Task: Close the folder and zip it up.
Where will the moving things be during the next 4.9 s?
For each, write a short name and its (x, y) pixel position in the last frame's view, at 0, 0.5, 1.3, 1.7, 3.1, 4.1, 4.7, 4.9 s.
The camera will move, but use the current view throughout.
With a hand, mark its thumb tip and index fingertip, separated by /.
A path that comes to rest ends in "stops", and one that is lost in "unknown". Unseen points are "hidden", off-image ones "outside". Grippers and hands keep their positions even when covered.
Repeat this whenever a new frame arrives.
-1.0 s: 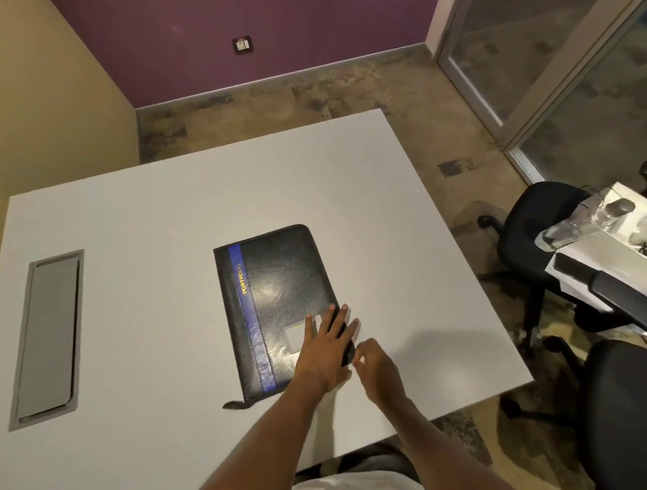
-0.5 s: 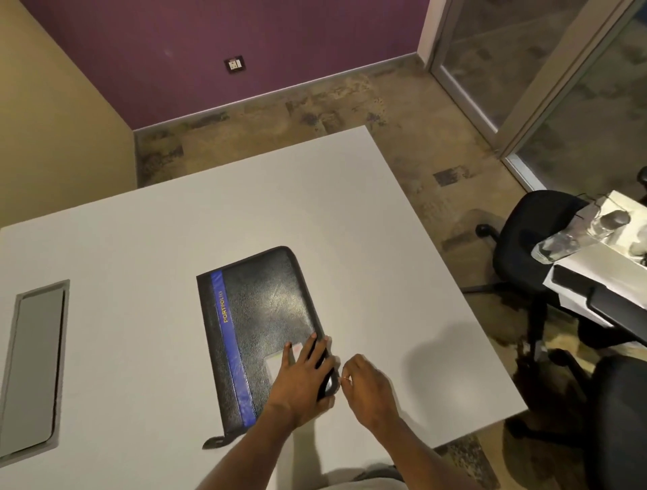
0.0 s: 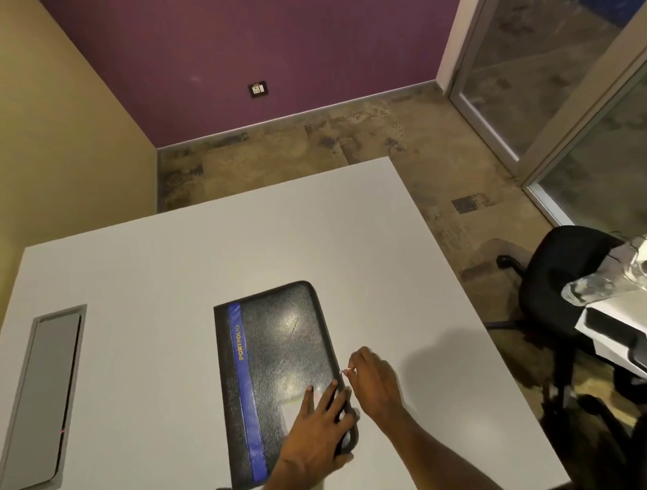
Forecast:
black zip portfolio folder with blue stripe: (283, 382) (281, 361) (277, 347) (276, 348) (277, 364) (278, 360) (278, 363) (277, 368)
left hand: (347, 463)/(352, 415) (352, 431)/(356, 416) (313, 287)/(291, 271) (314, 289)/(295, 277) (232, 313)/(220, 306) (240, 300)/(238, 293) (239, 299)/(240, 294) (244, 302)/(245, 297)
right hand: (346, 366)/(349, 364) (323, 298)/(328, 297) (323, 305)/(329, 305) (324, 300)/(329, 301) (272, 279)/(269, 283) (274, 276)/(276, 279) (278, 282)/(271, 288) (283, 291)/(278, 292)

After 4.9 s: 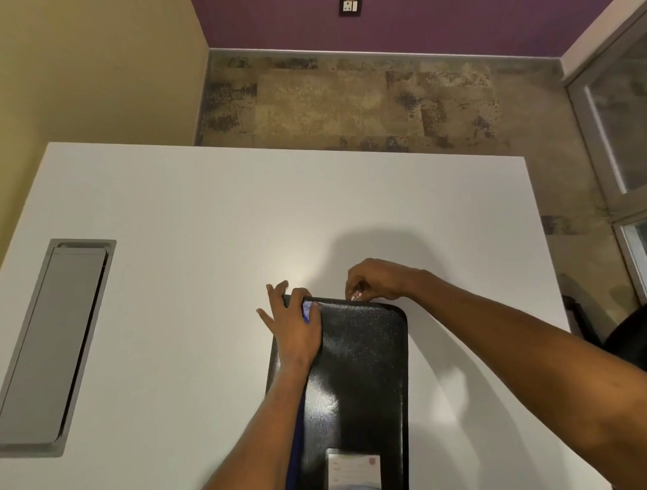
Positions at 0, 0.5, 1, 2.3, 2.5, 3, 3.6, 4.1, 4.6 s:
black zip portfolio folder with blue stripe: (339, 401) (337, 401) (336, 401) (334, 423) (333, 423) (332, 410) (243, 310) (211, 256) (202, 264)
left hand: (311, 302)/(314, 296) (308, 304)/(312, 299) (305, 305)/(308, 298) (291, 409)/(271, 368) (284, 444)/(263, 403) (287, 434)/(259, 412) (198, 333)/(171, 315) (171, 278)/(147, 265) (160, 284)/(151, 270)
right hand: (359, 301)/(352, 300) (372, 302)/(367, 306) (337, 293)/(338, 296) (344, 400)/(356, 355) (366, 436)/(391, 402) (372, 440)/(403, 417) (282, 330)/(316, 310) (250, 274)/(276, 258) (239, 285)/(256, 259)

